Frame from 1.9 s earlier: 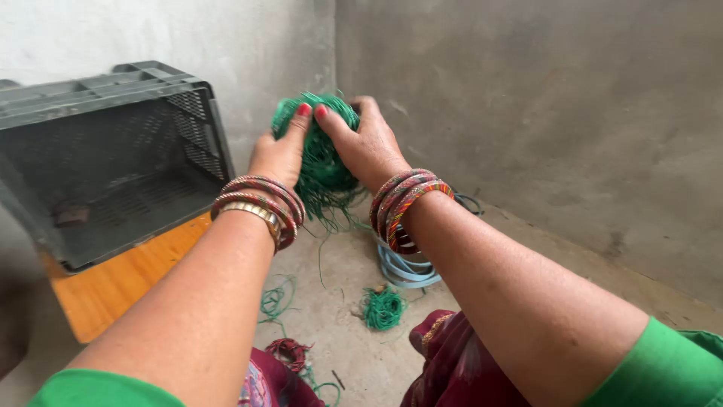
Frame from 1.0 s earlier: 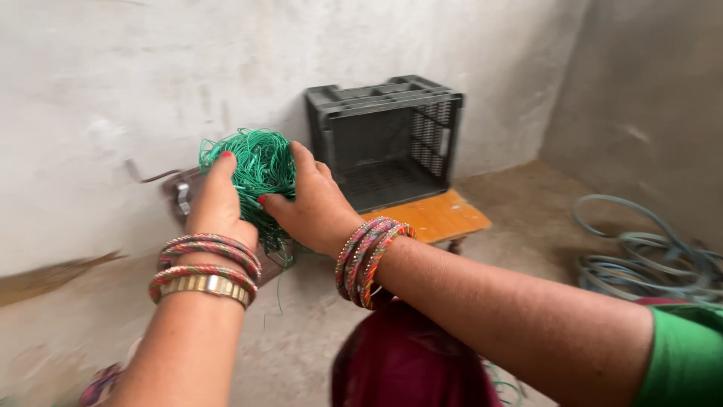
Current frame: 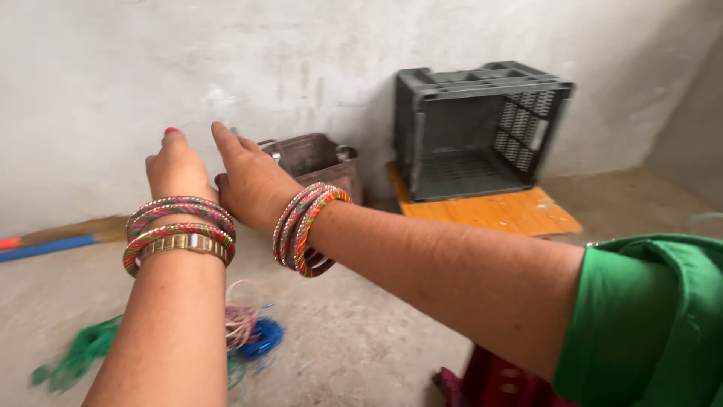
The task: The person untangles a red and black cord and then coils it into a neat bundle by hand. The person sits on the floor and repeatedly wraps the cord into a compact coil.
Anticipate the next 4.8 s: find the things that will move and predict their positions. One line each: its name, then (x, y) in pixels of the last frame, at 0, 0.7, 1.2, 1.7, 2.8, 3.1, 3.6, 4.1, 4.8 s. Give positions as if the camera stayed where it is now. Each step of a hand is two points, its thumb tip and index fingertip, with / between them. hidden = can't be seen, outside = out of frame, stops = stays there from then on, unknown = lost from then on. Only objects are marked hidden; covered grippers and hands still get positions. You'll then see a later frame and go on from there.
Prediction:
red and black twisted cord: (283, 325) (283, 325) (283, 325) (283, 325) (288, 329) (285, 331) (297, 246) (264, 117) (257, 42)
left hand: (169, 131)/(167, 152) (278, 110)/(273, 122) (261, 172)/(225, 154) (287, 222)/(256, 189) (254, 288)/(257, 279) (256, 296)/(259, 290) (282, 242)/(278, 235) (250, 100)/(260, 114) (235, 49)/(252, 31)
right hand: (223, 179)/(221, 120) (293, 153)/(313, 116) (318, 171)/(331, 135) (287, 266)/(285, 221) (304, 384)/(271, 340) (288, 358)/(283, 344) (314, 250)/(309, 241) (302, 120)/(291, 129) (257, 72)/(269, 51)

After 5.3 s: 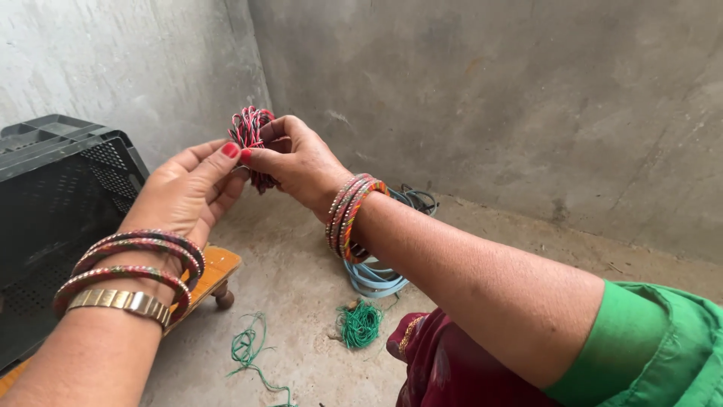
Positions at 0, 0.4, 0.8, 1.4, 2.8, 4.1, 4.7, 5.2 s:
red and black twisted cord: (253, 141) (259, 127) (266, 121) (261, 106) (266, 114) (250, 124) (244, 125) (245, 113)
left hand: (230, 152)/(230, 142) (229, 137)/(231, 131) (244, 137)/(242, 131) (237, 143)/(237, 140) (240, 151)/(243, 150) (220, 136)/(229, 148) (221, 139)/(229, 145) (222, 133)/(234, 159)
right hand: (244, 150)/(257, 138) (261, 138)/(263, 125) (259, 130)/(268, 118) (257, 141)/(266, 113) (264, 148)/(277, 119) (256, 153)/(263, 116) (251, 150)/(250, 119) (258, 142)/(233, 120)

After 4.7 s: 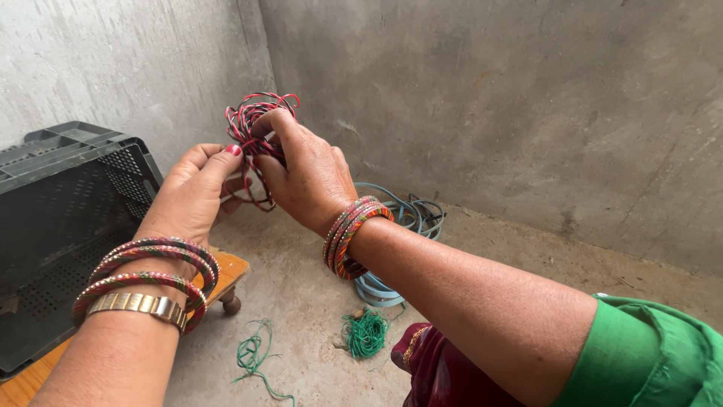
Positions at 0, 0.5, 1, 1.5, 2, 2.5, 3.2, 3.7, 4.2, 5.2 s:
red and black twisted cord: (258, 136) (259, 125) (257, 126) (280, 126) (260, 148) (271, 161) (290, 146) (301, 177) (283, 201) (260, 171)
left hand: (234, 148)/(242, 154) (236, 142)/(246, 167) (229, 140)/(244, 168) (260, 160)/(256, 163) (231, 143)/(241, 154) (257, 167)/(251, 155) (151, 167)/(170, 170) (140, 184)/(143, 180) (264, 211)/(266, 188) (215, 146)/(246, 145)
right hand: (263, 160)/(263, 130) (270, 152)/(247, 131) (259, 147)/(256, 132) (275, 148)/(273, 135) (268, 150)/(269, 122) (271, 154)/(273, 139) (308, 118)/(307, 118) (310, 134)/(304, 147) (275, 143)/(271, 152) (273, 149)/(268, 150)

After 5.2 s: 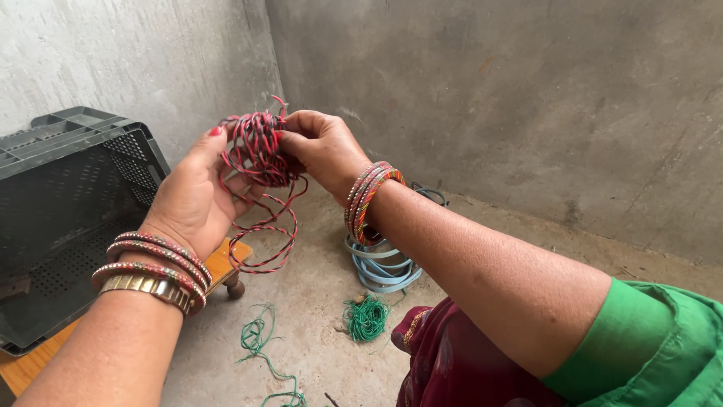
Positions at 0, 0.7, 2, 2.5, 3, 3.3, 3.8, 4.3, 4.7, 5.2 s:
red and black twisted cord: (261, 156) (277, 155) (267, 177) (312, 159) (281, 169) (307, 147) (276, 169) (273, 169) (295, 165) (272, 196)
left hand: (216, 129)/(247, 129) (253, 148)/(263, 132) (271, 218)/(275, 211) (238, 260)/(222, 225) (237, 203)/(239, 223) (212, 257)/(192, 238) (249, 212)/(255, 215) (270, 222)/(249, 184) (238, 220)/(252, 223) (262, 210)/(266, 204)
right hand: (275, 134)/(269, 135) (257, 135)/(256, 139) (244, 149)/(243, 158) (307, 108)/(303, 137) (268, 134)/(267, 150) (312, 104)/(304, 126) (269, 124)/(264, 145) (271, 116)/(256, 154) (280, 130)/(283, 143) (243, 167)/(249, 188)

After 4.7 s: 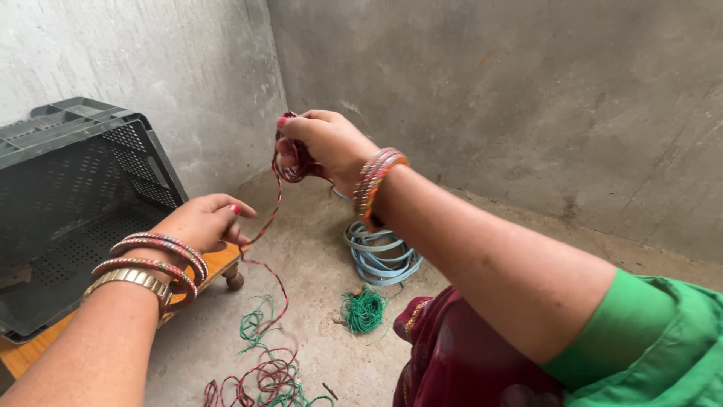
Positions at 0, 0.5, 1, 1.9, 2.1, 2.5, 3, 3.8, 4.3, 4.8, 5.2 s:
red and black twisted cord: (294, 156) (270, 188) (319, 133) (257, 170) (253, 173) (254, 185) (269, 169) (291, 287) (307, 301) (287, 291) (287, 283)
left hand: (237, 211)/(251, 215) (261, 202)/(264, 196) (183, 215)/(196, 217) (249, 197)/(248, 165) (263, 207)/(268, 164) (240, 178)/(254, 177) (176, 185)/(187, 176) (269, 178)/(267, 155) (237, 155)/(252, 152) (226, 148)/(245, 154) (238, 150)/(247, 151)
right hand: (277, 121)/(281, 134) (239, 157)/(246, 178) (320, 90)/(314, 97) (261, 166)/(245, 145) (250, 163)/(237, 147) (243, 157)/(233, 175) (329, 123)/(318, 110) (260, 147)/(247, 148) (297, 117)/(288, 110) (280, 118)/(283, 128) (273, 179)/(272, 166)

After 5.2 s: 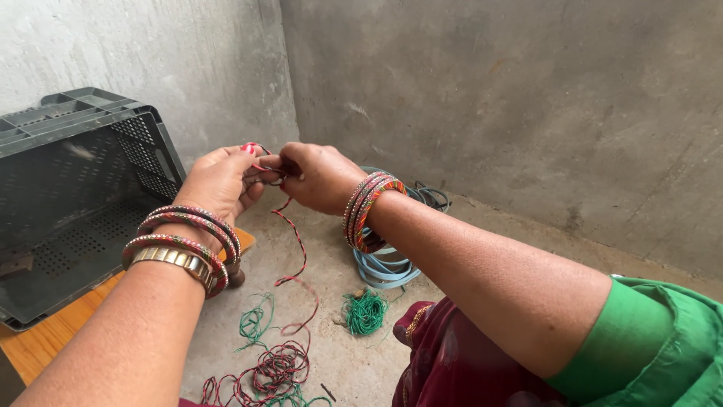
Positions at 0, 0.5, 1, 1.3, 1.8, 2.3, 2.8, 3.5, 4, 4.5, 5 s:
red and black twisted cord: (294, 283) (305, 285) (299, 322) (281, 357) (281, 358) (279, 354) (287, 352) (287, 354) (285, 356) (278, 358) (278, 360)
left hand: (253, 149)/(261, 151) (252, 137)/(264, 149) (251, 130)/(260, 153) (266, 156)/(275, 179) (259, 167)/(274, 186) (246, 149)/(267, 169) (250, 121)/(267, 138) (233, 123)/(234, 134) (253, 154)/(256, 164) (260, 139)/(280, 163) (270, 142)/(289, 167)
right hand: (286, 180)/(285, 167) (269, 151)/(278, 164) (280, 127)/(276, 155) (319, 116)/(319, 139) (351, 135)/(355, 148) (288, 171)/(272, 183) (293, 158)/(298, 184) (256, 191)/(263, 211) (271, 167)/(274, 166) (284, 146)/(278, 144) (288, 137)/(293, 138)

